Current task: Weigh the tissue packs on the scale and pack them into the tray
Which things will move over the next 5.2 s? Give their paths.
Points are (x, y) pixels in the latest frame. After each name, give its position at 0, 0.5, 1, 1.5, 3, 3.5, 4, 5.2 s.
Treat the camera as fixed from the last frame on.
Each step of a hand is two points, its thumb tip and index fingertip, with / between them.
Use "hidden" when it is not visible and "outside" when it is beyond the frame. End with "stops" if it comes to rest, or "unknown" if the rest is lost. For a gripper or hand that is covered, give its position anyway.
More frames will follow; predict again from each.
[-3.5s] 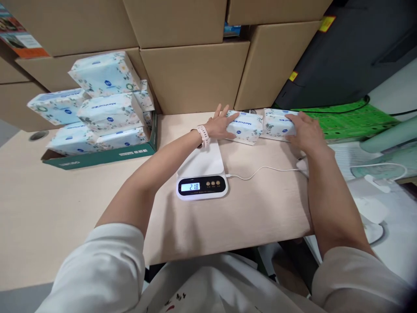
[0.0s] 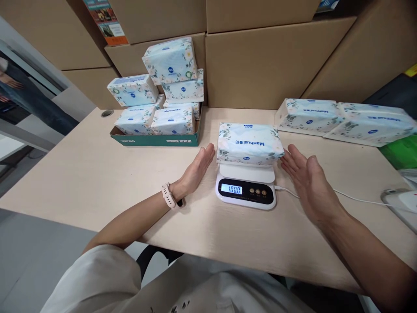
floral Manhua tissue pack: (250, 144) (250, 144) (250, 144) (250, 144) (250, 144) (348, 77) outside (395, 105)
left hand: (205, 144)/(214, 142) (204, 144)/(215, 140) (204, 144)/(216, 139) (205, 144)/(217, 139) (200, 138)/(207, 130) unknown
right hand: (307, 154)/(286, 142) (311, 155)/(285, 142) (313, 153)/(286, 140) (315, 153)/(286, 139) (305, 147)/(279, 135) outside outside (182, 107)/(186, 111)

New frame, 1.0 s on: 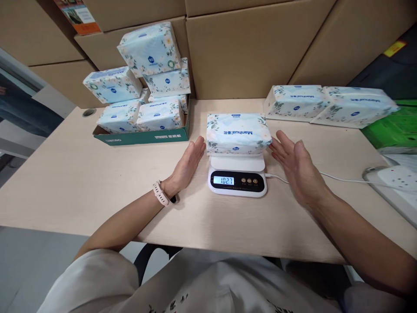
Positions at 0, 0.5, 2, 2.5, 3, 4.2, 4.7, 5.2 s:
floral Manhua tissue pack: (238, 133) (238, 133) (238, 133) (327, 58) (398, 71) (376, 80) stops
floral Manhua tissue pack: (160, 116) (160, 116) (160, 116) (160, 116) (160, 116) (161, 117) (147, 100) (240, 137)
left hand: (192, 138)/(205, 132) (193, 137)/(206, 132) (187, 131)/(195, 123) unknown
right hand: (299, 138)/(274, 128) (301, 138)/(274, 127) (292, 133)/(267, 123) outside outside (168, 100)/(173, 105) (158, 81)/(165, 79) (272, 132)/(259, 121)

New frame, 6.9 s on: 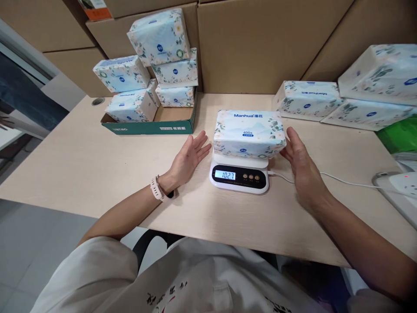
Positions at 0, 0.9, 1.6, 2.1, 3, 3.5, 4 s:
floral Manhua tissue pack: (249, 133) (249, 133) (269, 111) (321, 72) (327, 72) stops
floral Manhua tissue pack: (132, 106) (132, 106) (132, 106) (132, 106) (134, 107) (142, 111) (121, 66)
left hand: (192, 131)/(206, 129) (191, 132)/(207, 129) (237, 117)/(244, 103) unknown
right hand: (292, 149)/(288, 125) (291, 149)/(285, 127) (294, 127)/(295, 99) (326, 68)/(380, 26) (162, 98)/(162, 108) (143, 93)/(149, 103) (138, 65)/(144, 53)

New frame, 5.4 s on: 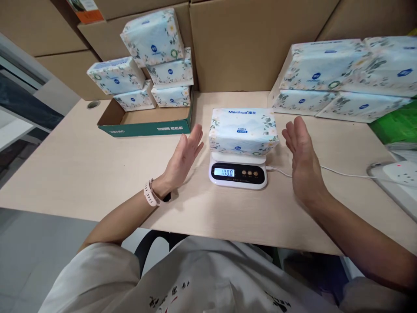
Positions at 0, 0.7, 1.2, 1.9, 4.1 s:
floral Manhua tissue pack: (242, 130) (242, 130) (242, 130) (242, 130) outside
right hand: (297, 141)/(297, 114) (305, 144)/(295, 117) (305, 144)/(295, 116) (292, 145)/(288, 119) outside

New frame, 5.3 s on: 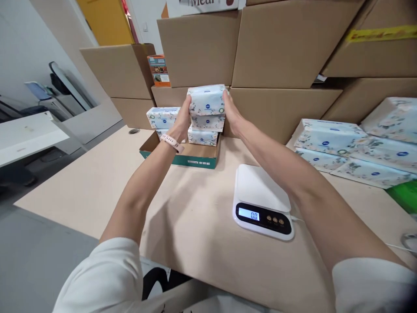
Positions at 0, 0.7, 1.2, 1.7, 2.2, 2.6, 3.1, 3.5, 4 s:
floral Manhua tissue pack: (207, 100) (271, 175) (274, 175) (274, 175) (274, 175) (274, 175) (274, 175) (315, 173) (388, 191)
right hand: (240, 80)/(223, 89) (302, 201)/(298, 173) (330, 208)/(325, 180) (330, 208)/(322, 182) (329, 207)/(320, 183) (329, 208)/(320, 183) (322, 198)/(308, 177) unknown

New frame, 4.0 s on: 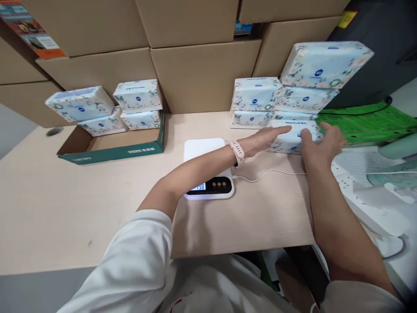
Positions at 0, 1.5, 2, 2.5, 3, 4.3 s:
floral Manhua tissue pack: (138, 94) (199, 138) (207, 144) stops
left hand: (286, 127)/(282, 129) (168, 149)/(182, 127) (162, 153)/(168, 140) (154, 151)/(163, 141) (157, 153)/(168, 146) (159, 154)/(176, 148)
right hand: (299, 133)/(316, 123) (223, 137)/(215, 125) (246, 154)/(245, 136) (256, 154)/(247, 137) (256, 154)/(245, 138) (250, 156)/(239, 142)

